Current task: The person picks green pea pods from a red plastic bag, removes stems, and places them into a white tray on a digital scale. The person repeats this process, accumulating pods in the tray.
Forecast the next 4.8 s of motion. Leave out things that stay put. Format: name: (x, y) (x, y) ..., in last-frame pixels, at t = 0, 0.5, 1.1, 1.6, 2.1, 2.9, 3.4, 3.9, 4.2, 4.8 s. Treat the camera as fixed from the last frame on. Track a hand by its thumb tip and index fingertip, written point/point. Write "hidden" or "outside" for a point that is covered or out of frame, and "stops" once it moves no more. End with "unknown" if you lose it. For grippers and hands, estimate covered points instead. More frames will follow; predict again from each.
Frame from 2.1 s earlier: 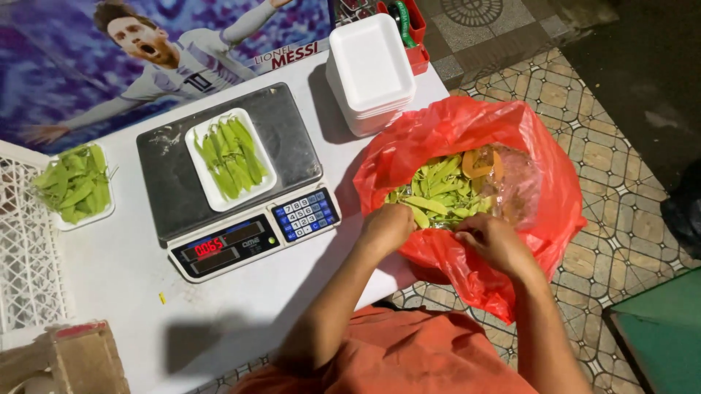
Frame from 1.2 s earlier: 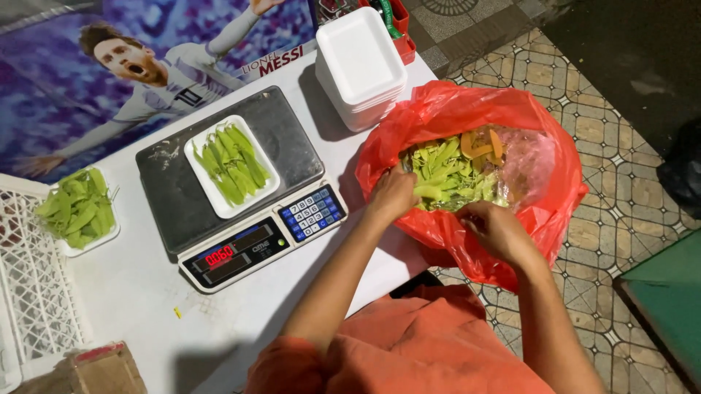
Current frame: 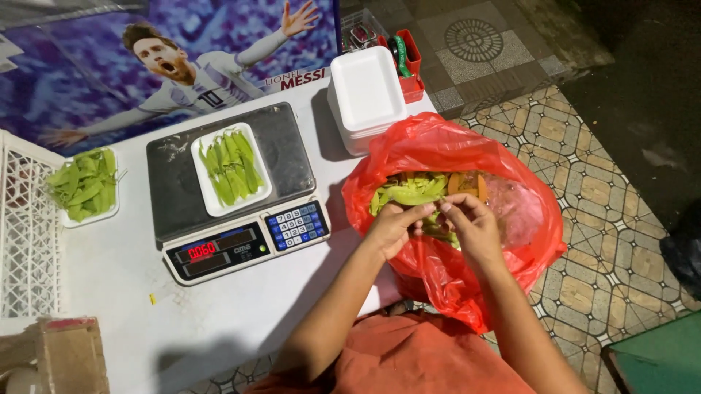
bunch of green pea pods: (436, 217) (432, 214) (422, 219) (437, 244) (439, 241) (442, 237) (419, 237) (395, 222) (383, 208) (373, 208)
left hand: (434, 206)/(427, 203) (427, 208)/(430, 200) (418, 209)/(420, 204) (415, 215)/(419, 212) (411, 211)/(408, 210) (416, 200)/(418, 196) (432, 224)/(430, 218) (416, 204)/(420, 208) (387, 182)/(405, 186) (376, 181)/(392, 178)
right hand: (445, 208)/(446, 204) (438, 210)/(441, 207) (424, 211)/(425, 207) (425, 214)/(423, 220) (415, 216)/(417, 213) (455, 190)/(439, 180) (467, 188)/(439, 177) (427, 207)/(428, 185) (426, 205)/(423, 191) (432, 198)/(434, 185)

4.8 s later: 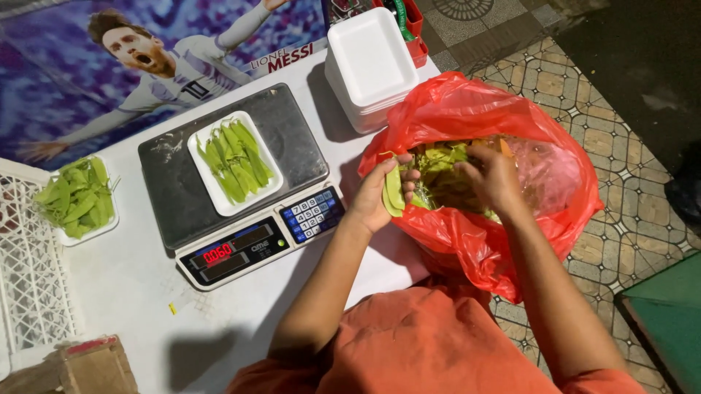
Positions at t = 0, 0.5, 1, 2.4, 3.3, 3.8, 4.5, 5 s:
bunch of green pea pods: (393, 190) (414, 191) (422, 191) (409, 199) (409, 199) (412, 195) (404, 193) (406, 195)
left hand: (395, 161)/(410, 157) (414, 154)/(429, 156) (419, 164)/(424, 161) (426, 178)/(420, 170) (422, 175)/(418, 172) (422, 169)/(425, 168) (406, 165)/(417, 162) (409, 170)/(417, 163)
right hand: (455, 173)/(455, 159) (447, 170)/(438, 175) (445, 176)/(431, 174) (453, 183)/(452, 173) (479, 166)/(478, 168) (459, 193)/(462, 182) (457, 181)/(456, 170) (459, 191)/(460, 185)

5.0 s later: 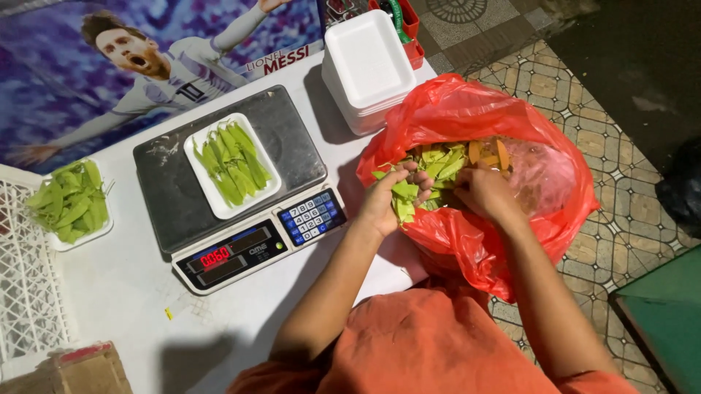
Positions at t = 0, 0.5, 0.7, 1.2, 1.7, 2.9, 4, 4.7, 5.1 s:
bunch of green pea pods: (403, 197) (421, 197) (413, 198) (409, 197) (405, 197) (435, 188) (414, 191) (409, 191) (422, 183)
left hand: (406, 171)/(413, 165) (424, 171)/(429, 169) (420, 174)/(423, 171) (418, 174)/(418, 168) (415, 174)/(416, 169) (449, 172)/(447, 160) (417, 168)/(419, 160) (413, 170)/(413, 161) (425, 158)/(426, 152)
right hand: (456, 193)/(457, 187) (460, 170)/(455, 168) (457, 173)/(461, 158) (462, 173)/(467, 163) (463, 179)/(467, 155) (457, 173)/(456, 176) (464, 162)/(461, 144) (457, 167)/(454, 158) (462, 162)/(466, 163)

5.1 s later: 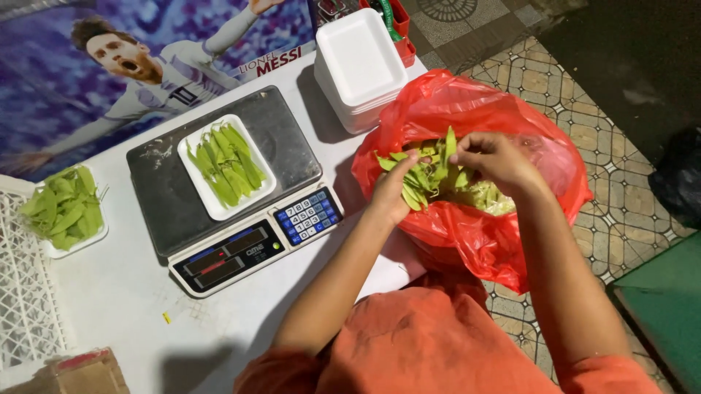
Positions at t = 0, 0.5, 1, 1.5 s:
left hand: (419, 157)/(419, 151) (429, 164)/(429, 164) (432, 175)/(436, 171) (431, 175)/(434, 172)
right hand: (456, 159)/(459, 160) (438, 150)/(432, 149) (462, 168)/(455, 153) (475, 148)/(478, 142)

